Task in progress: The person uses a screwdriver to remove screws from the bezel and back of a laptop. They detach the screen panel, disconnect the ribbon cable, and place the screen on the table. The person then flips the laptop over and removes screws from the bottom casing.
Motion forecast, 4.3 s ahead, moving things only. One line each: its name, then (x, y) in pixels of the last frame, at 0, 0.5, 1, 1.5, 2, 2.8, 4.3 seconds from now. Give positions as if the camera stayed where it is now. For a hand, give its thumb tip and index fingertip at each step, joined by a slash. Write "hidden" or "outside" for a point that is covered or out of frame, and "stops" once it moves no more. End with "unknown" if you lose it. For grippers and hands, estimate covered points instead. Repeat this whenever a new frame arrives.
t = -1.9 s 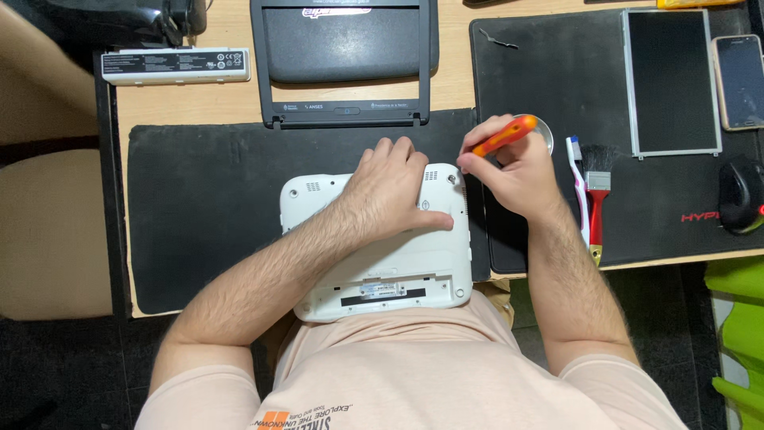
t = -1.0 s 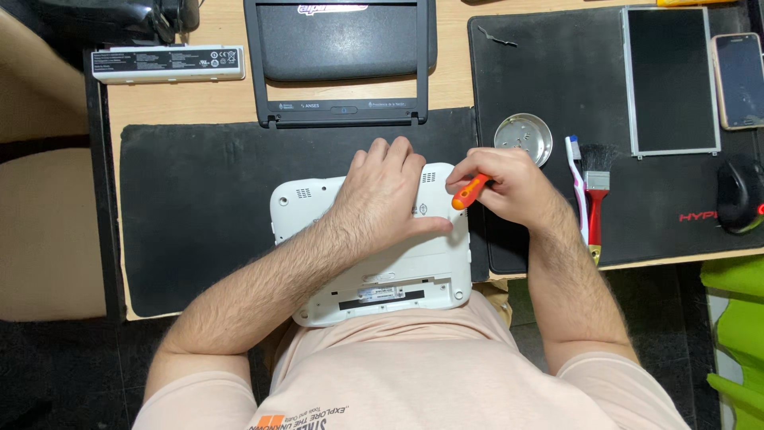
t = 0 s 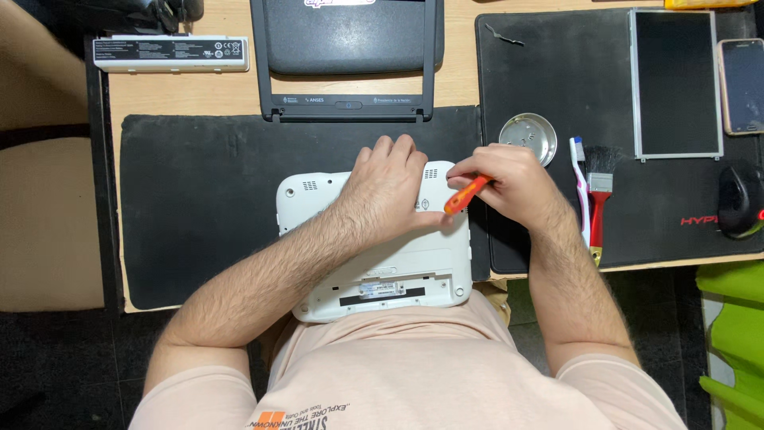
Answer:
orange and red screwdriver: (469, 192) (491, 182) (488, 182) (525, 176) (540, 140) (559, 147) (469, 218)
white laptop: (375, 242) (375, 242) (375, 243) (388, 241) (389, 239) (378, 242) (390, 231)
left hand: (454, 221)/(417, 166) (451, 223)/(416, 167) (453, 228)/(419, 169) (470, 231)/(429, 175) (333, 165)/(351, 170) (264, 214)/(301, 163) (362, 200)/(361, 188)
right hand: (450, 177)/(450, 175) (460, 165)/(467, 164) (457, 167)/(463, 167) (487, 159)/(490, 164) (504, 134)/(497, 149) (522, 131)/(513, 147) (447, 194)/(450, 198)

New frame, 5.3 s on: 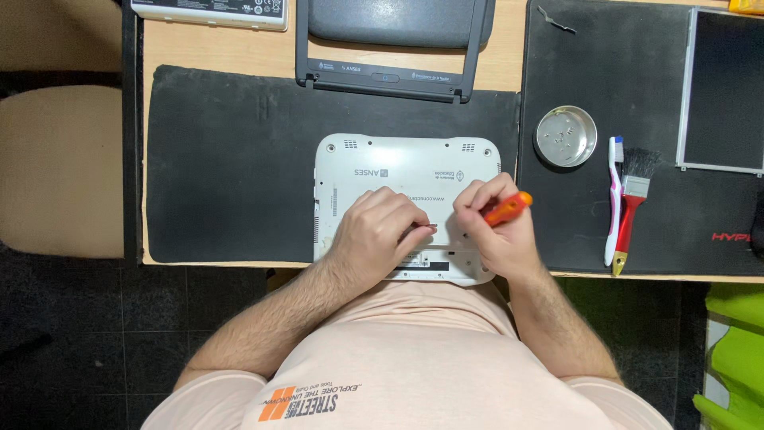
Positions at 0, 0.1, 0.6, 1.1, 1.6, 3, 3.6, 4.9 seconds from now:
orange and red screwdriver: (499, 213) (498, 215) (481, 213) (474, 215) (533, 198) (499, 251) (504, 258) (501, 263)
white laptop: (407, 209) (407, 209) (407, 207) (406, 210) (406, 205) (405, 191) (409, 200) (411, 201)
left hand: (432, 224)/(424, 224) (432, 223)/(424, 224) (432, 221)/(423, 225) (435, 223)/(423, 222) (434, 292)/(434, 213) (434, 273)/(437, 198) (433, 280)/(439, 205) (392, 262)/(366, 262)
right hand: (458, 212)/(476, 211) (447, 225)/(481, 206) (447, 214)/(473, 205) (437, 220)/(460, 210) (508, 199)/(559, 166) (481, 251)/(499, 232) (507, 272)/(503, 244) (511, 268)/(496, 250)

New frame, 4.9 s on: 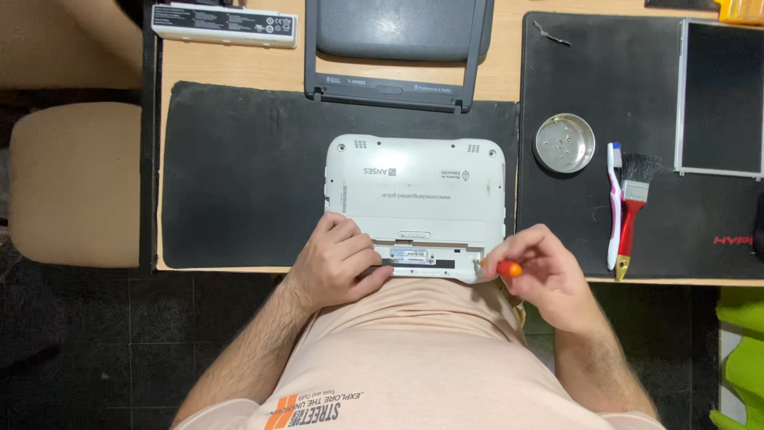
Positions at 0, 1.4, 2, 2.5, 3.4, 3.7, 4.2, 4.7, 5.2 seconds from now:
orange and red screwdriver: (503, 268) (502, 242) (504, 237) (533, 222) (614, 176) (613, 185) (614, 206) (505, 218) (445, 224)
white laptop: (414, 208) (417, 194) stops
round metal screw dish: (563, 143) (563, 143) (563, 143) (563, 143) (566, 145) (561, 158) (552, 181) stops
right hand: (512, 272)/(497, 255) (522, 239)/(491, 231) (500, 242)/(493, 218) (558, 225)/(538, 197) (604, 166)/(598, 174) (596, 175)/(589, 185) (593, 197)/(570, 205) (491, 225)/(533, 190) (431, 233)/(457, 206)

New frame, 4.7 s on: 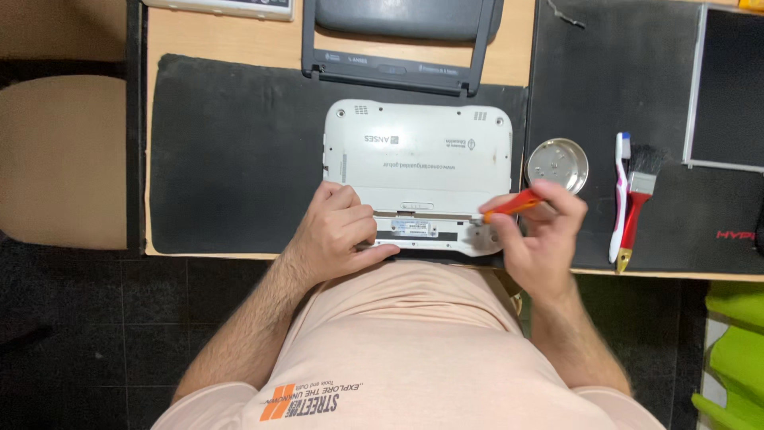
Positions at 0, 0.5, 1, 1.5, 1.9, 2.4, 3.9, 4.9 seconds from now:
orange and red screwdriver: (509, 207) (446, 212) (412, 212) (401, 227) (404, 224) (394, 222) (392, 219) (403, 221)
left hand: (402, 247)/(363, 242) (400, 245)/(363, 241) (399, 245)/(373, 238) stops
right hand: (494, 213)/(539, 178) (431, 220)/(459, 193) (401, 217)/(418, 194) (396, 224)/(402, 216) (391, 247)/(389, 234) (393, 240)/(386, 240) (395, 222)/(380, 220) (398, 229)/(389, 217)

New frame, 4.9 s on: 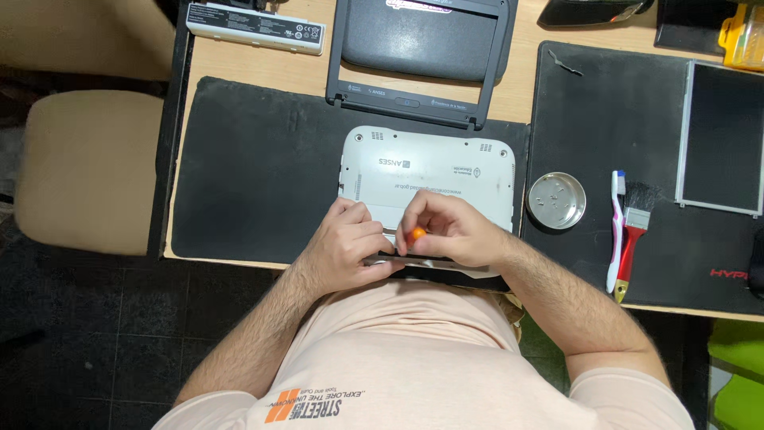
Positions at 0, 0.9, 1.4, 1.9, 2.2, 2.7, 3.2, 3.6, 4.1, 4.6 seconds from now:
orange and red screwdriver: (414, 236) (413, 236) (407, 234) (415, 221) (473, 215) (599, 220) (579, 211) (408, 211) (371, 222) (366, 237)
left hand: (406, 259)/(387, 252) (408, 259)/(386, 252) (408, 260)/(385, 251) (407, 259)/(385, 252) (406, 260)/(381, 255) (406, 262)/(378, 255) (395, 255)/(373, 248) (374, 270)/(351, 255) (372, 271)/(343, 252) (376, 268)/(344, 251)
right hand: (410, 243)/(402, 233) (407, 252)/(396, 226) (410, 234)/(386, 231) (404, 234)/(394, 222) (466, 219)/(465, 205) (560, 208)/(570, 207) (535, 206)/(553, 199) (397, 223)/(400, 203) (366, 232)/(364, 208) (361, 244)/(354, 231)

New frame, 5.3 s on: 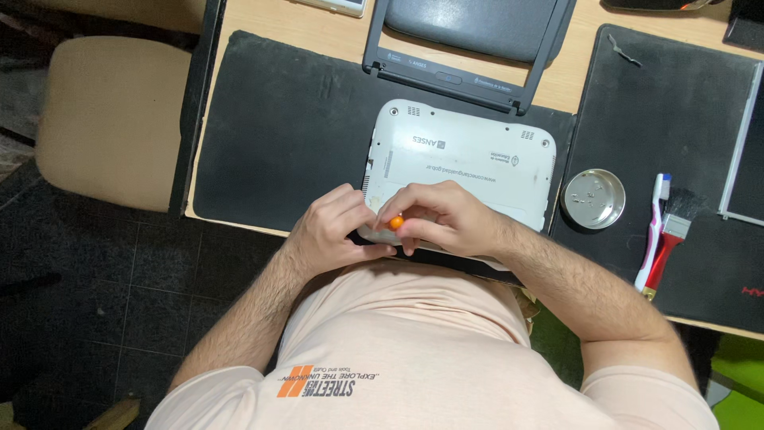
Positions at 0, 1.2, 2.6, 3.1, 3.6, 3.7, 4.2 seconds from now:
orange and red screwdriver: (394, 223) (395, 214) (397, 213) (400, 215) (393, 207) stops
right hand: (398, 228)/(386, 222) (400, 215)/(379, 213) (404, 213)/(380, 211) (399, 224)/(386, 207) (405, 204)/(377, 200) (410, 197)/(381, 193) (408, 197)/(380, 196)

